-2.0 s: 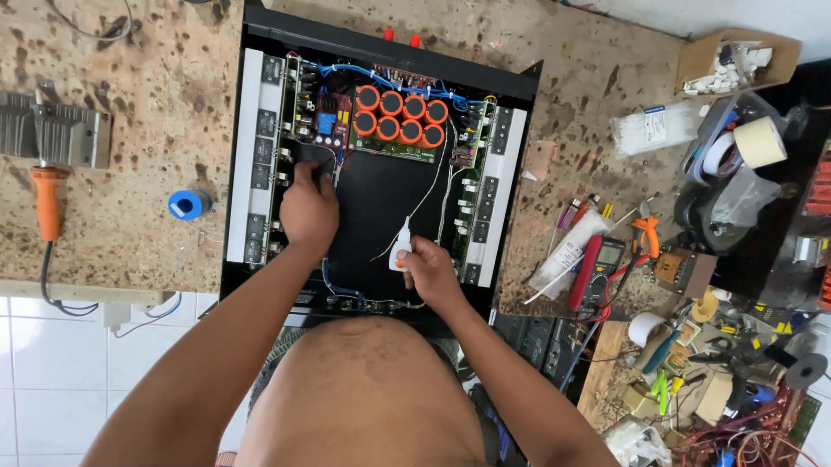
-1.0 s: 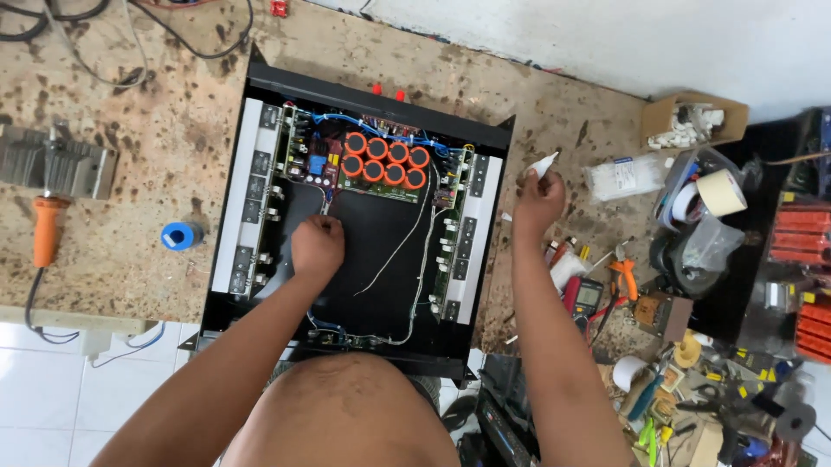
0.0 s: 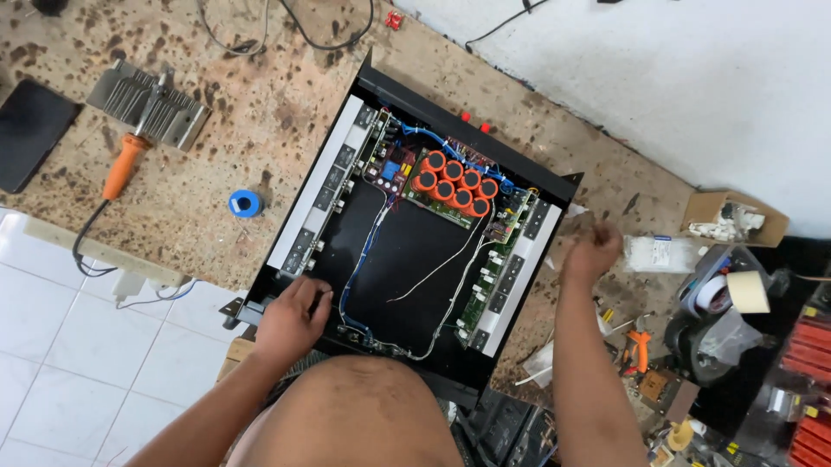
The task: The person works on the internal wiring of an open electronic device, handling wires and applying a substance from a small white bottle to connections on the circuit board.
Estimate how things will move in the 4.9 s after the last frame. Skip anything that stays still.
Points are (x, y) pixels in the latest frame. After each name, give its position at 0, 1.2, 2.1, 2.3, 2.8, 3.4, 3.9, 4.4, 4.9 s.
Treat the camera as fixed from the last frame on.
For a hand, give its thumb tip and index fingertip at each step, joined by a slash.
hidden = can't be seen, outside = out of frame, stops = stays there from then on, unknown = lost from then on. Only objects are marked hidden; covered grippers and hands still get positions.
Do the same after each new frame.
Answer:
left hand: (332, 296)/(326, 292) (254, 279)/(252, 269) (258, 286)/(261, 274) (258, 286)/(263, 274) (261, 287)/(267, 274) (262, 286)/(268, 274) (262, 284)/(267, 272) (335, 287)/(339, 280) (356, 258)/(352, 250)
right hand: (593, 227)/(607, 222) (376, 237)/(381, 233) (373, 236)/(372, 232) (369, 242)/(369, 236) (366, 246)/(363, 241) (370, 246)/(372, 243) (364, 240)/(369, 238) (379, 232)/(378, 226) (382, 225)/(387, 222)

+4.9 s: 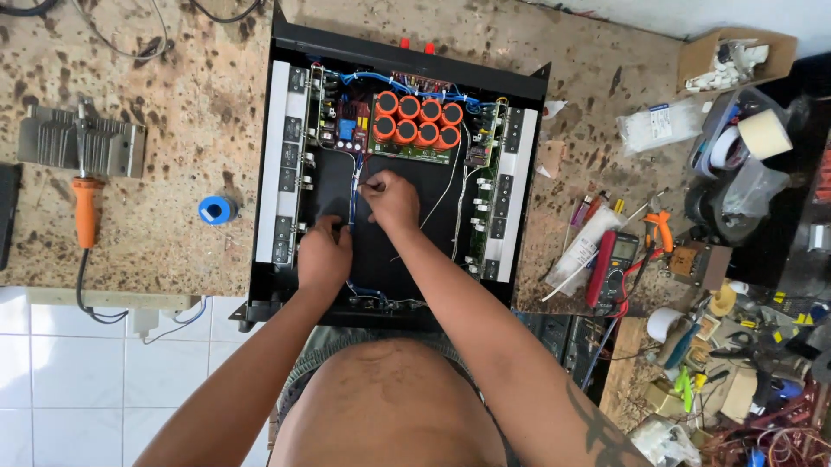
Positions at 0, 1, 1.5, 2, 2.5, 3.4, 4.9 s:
small white glue bottle: (554, 108) (554, 108) (554, 108) (554, 108) (554, 108) (399, 230) (383, 220)
left hand: (347, 231)/(341, 225) (334, 256)/(331, 245) (308, 269)/(308, 257) (318, 230)/(316, 222) (326, 205)/(325, 193) (341, 192)/(369, 185) (350, 184)/(353, 192)
right hand: (361, 191)/(366, 186) (357, 202)/(357, 196) (361, 196)/(362, 194) (381, 199)/(377, 195) (560, 122)/(589, 111) (393, 236)/(397, 218) (383, 228)/(385, 217)

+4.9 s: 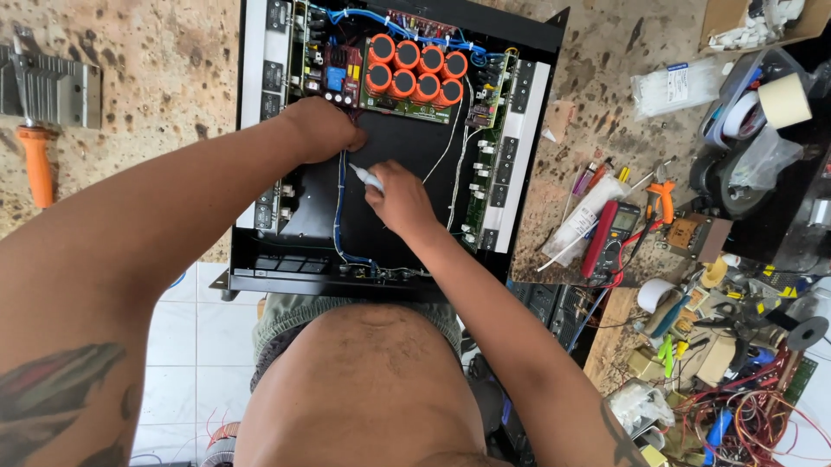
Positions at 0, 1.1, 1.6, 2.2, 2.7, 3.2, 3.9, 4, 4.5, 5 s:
small white glue bottle: (369, 179) (590, 72) (577, 71) stops
small white bottle cap: (549, 135) (549, 135) (549, 135) (549, 135) hidden hidden hidden hidden (601, 94) (591, 63)
left hand: (333, 138)/(336, 148) (245, 185)/(244, 183) (197, 256)/(194, 249) (207, 223)/(191, 215) (206, 225)/(193, 217) (206, 226)/(198, 219) (218, 221)/(210, 215) stops
right hand: (369, 189)/(372, 176) (583, 72)/(598, 77) (572, 82)/(603, 61) (351, 139)/(339, 124) (338, 128)/(339, 128) (360, 148)/(352, 146) (541, 134)/(553, 119) (538, 135)/(544, 121) (598, 97)/(602, 82) (596, 67)/(589, 56)

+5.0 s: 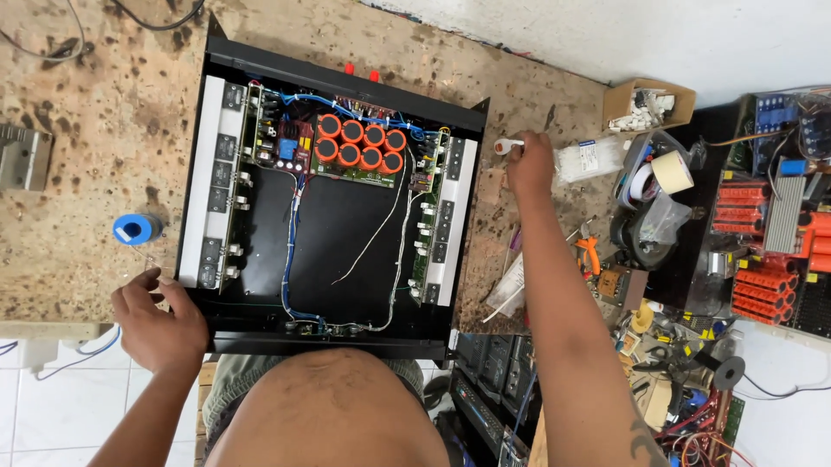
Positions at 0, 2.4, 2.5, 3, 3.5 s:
small white bottle cap: (517, 143) (581, 53) stops
left hand: (161, 283)/(155, 274) outside outside (228, 409)/(248, 426) (211, 405)/(218, 408)
right hand: (522, 146)/(516, 137) (602, 63)/(588, 78) (603, 69)/(594, 76) (409, 263)/(408, 251) (357, 309)/(360, 298)

